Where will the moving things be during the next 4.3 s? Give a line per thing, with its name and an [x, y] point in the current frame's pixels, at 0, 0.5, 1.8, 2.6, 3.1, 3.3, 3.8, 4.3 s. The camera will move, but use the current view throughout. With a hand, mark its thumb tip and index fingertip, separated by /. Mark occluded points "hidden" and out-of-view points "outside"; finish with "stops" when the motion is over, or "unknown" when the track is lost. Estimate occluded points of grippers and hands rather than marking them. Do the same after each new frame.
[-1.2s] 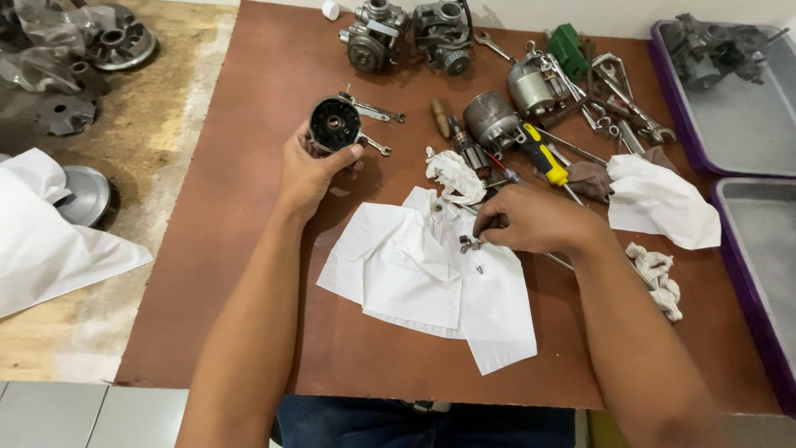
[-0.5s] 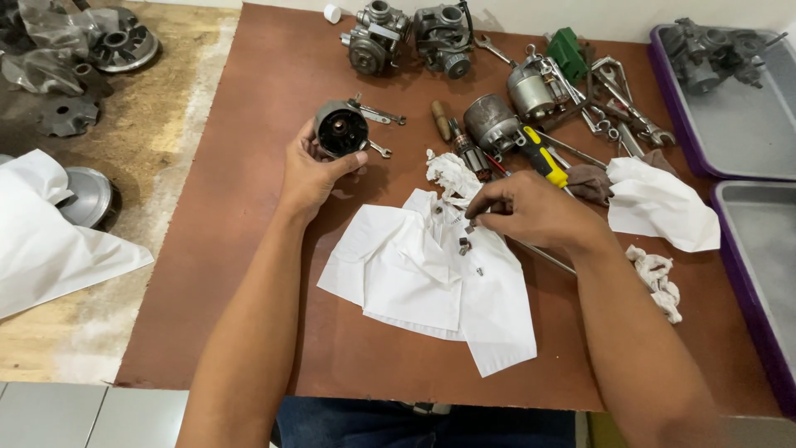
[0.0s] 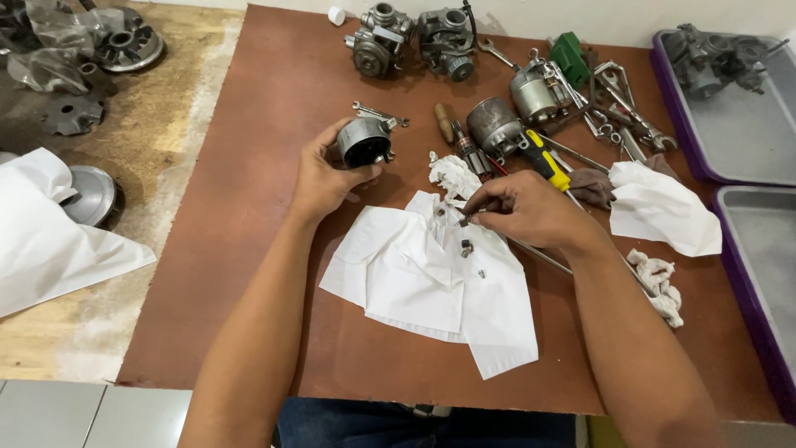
small dark carbon brush piece: [464, 221] [486, 253] stops
left hand: [382, 169]/[359, 117] [383, 173]/[365, 121] [382, 176]/[368, 126] [379, 167]/[366, 147] [377, 168]/[364, 153] stops
right hand: [481, 224]/[469, 214] [482, 238]/[469, 235] [405, 190]/[386, 157] [392, 165]/[372, 146] [396, 146]/[386, 140] [395, 141]/[390, 141] [390, 146]/[390, 118] [391, 151]/[393, 134]

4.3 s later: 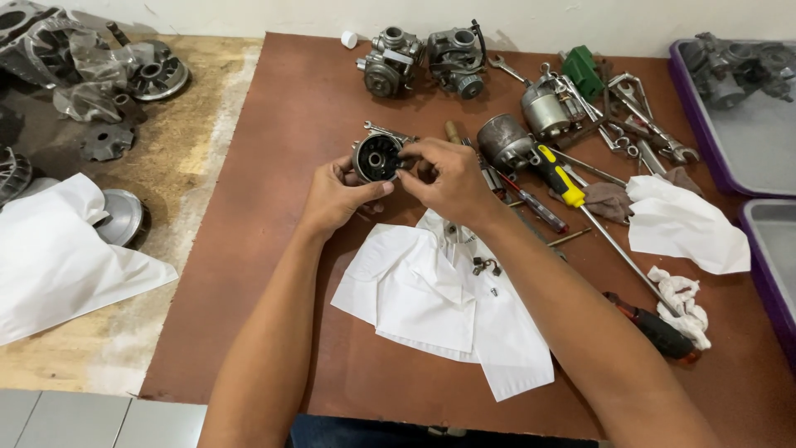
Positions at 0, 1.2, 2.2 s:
right hand: [398, 171]/[399, 155] [394, 151]/[395, 142] [385, 183]/[394, 179]

